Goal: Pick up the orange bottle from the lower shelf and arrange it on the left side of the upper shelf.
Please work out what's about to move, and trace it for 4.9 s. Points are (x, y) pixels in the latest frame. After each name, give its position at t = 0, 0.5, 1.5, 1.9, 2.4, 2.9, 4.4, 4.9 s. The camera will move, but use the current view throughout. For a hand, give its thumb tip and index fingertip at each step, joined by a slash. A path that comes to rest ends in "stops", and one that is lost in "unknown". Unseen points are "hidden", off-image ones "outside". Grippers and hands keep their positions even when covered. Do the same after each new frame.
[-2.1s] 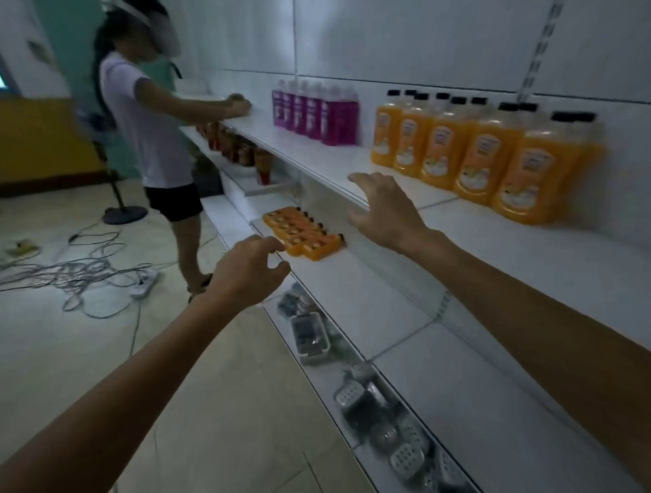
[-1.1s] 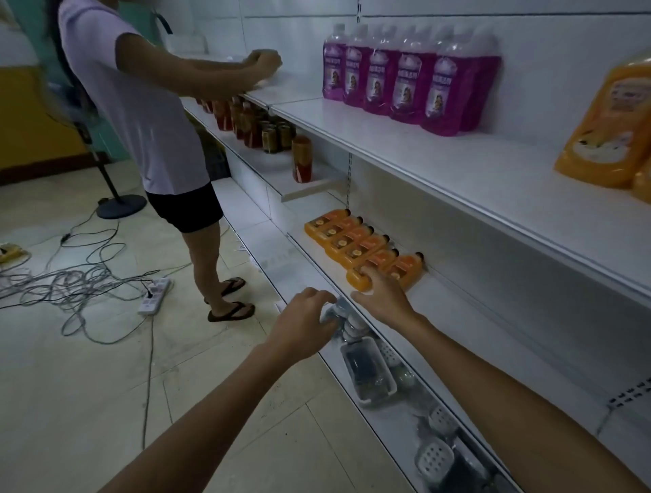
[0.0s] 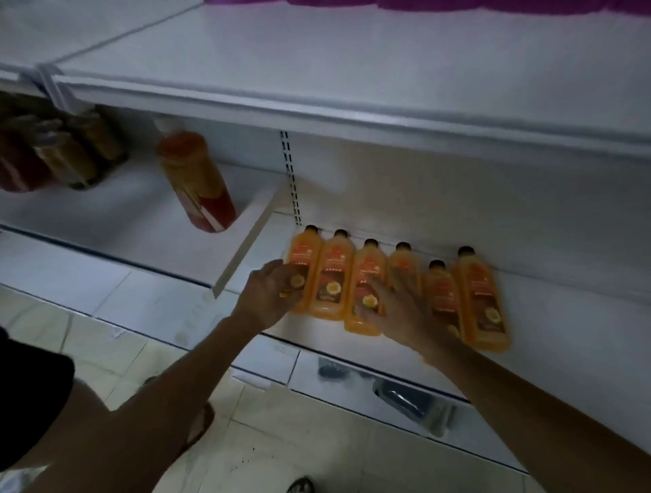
orange juice bottle with black cap: (302, 266) (302, 266) (323, 263) (302, 213) (309, 198) stops
orange juice bottle with black cap: (333, 275) (333, 275) (333, 275) (333, 275) (333, 275) (381, 297) (293, 222) (293, 222)
orange juice bottle with black cap: (367, 285) (367, 285) (367, 285) (367, 285) (367, 285) (367, 285) (367, 285) (434, 304)
left hand: (304, 299)/(294, 281) (337, 300)/(310, 263) (326, 317)/(302, 272) (300, 323)/(296, 289) (300, 324)/(298, 297) (402, 332)/(367, 311) (292, 325)/(284, 299) (413, 332)/(397, 319)
right hand: (353, 304)/(363, 268) (352, 307)/(360, 273) (314, 260)/(323, 202) (305, 213)/(302, 165) (346, 219)/(365, 177) (366, 285)/(392, 265) (305, 227)/(327, 197) (417, 284)/(441, 263)

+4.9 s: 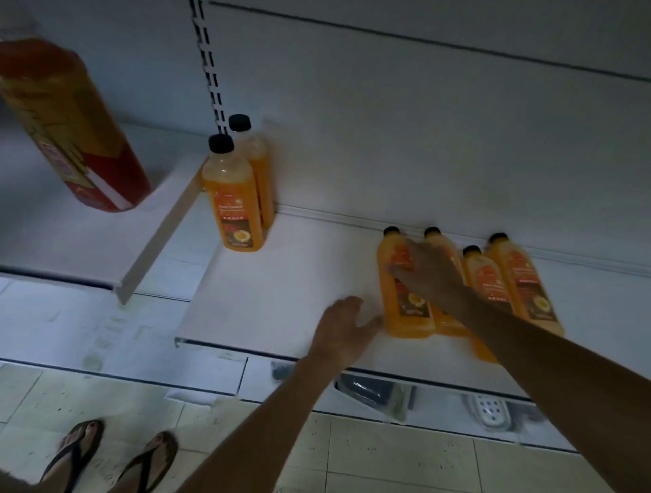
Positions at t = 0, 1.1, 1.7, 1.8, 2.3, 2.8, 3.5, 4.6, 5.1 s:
orange juice bottle with black cap: (403, 285) (319, 249) (283, 185) (286, 183) (301, 177) stops
orange juice bottle with black cap: (445, 274) (445, 274) (445, 274) (445, 274) (445, 274) (429, 304) (289, 266) (278, 206) (278, 206)
orange juice bottle with black cap: (487, 295) (487, 295) (487, 295) (487, 295) (487, 295) (487, 295) (487, 295) (487, 295) (495, 334)
left hand: (387, 318)/(365, 305) (335, 296)/(303, 242) (288, 325)/(277, 281) (288, 324)/(276, 280) (362, 317)/(348, 289) (452, 358)/(397, 317) (315, 315)/(271, 275) (371, 323)/(356, 297) (502, 365)/(443, 328)
right hand: (384, 264)/(405, 240) (316, 252)/(333, 184) (292, 182)/(294, 132) (290, 181)/(293, 132) (421, 253)/(440, 215) (394, 293)/(424, 245) (287, 266)/(285, 195) (435, 240)/(457, 214) (443, 309)/(470, 279)

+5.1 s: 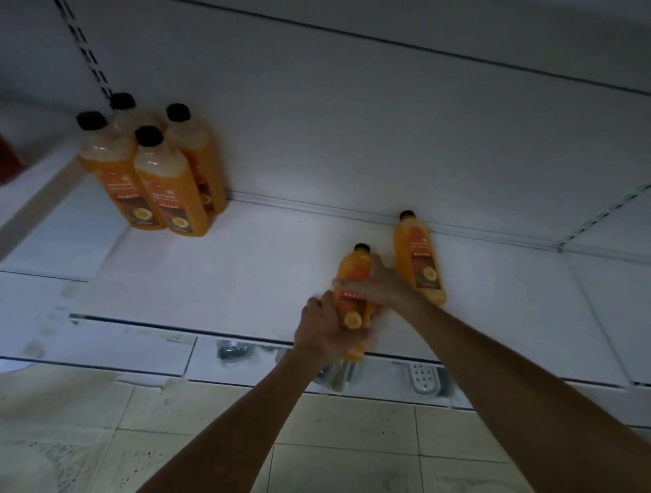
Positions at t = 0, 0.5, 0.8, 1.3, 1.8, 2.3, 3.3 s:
orange juice bottle with black cap: (355, 298) (282, 263) (223, 210) (224, 168) (234, 161) stops
orange juice bottle with black cap: (419, 260) (419, 260) (419, 260) (419, 260) (418, 262) (367, 289) (212, 189)
left hand: (375, 328)/(337, 299) (302, 311)/(268, 258) (197, 300)/(193, 270) (191, 312)/(187, 274) (318, 307)/(306, 277) (397, 329)/(350, 302) (186, 241)/(161, 207)
right hand: (332, 280)/(370, 253) (274, 265)/(316, 200) (229, 224)/(250, 173) (218, 171)/(253, 134) (407, 240)/(432, 221) (349, 276)/(372, 247) (202, 201)/(249, 158)

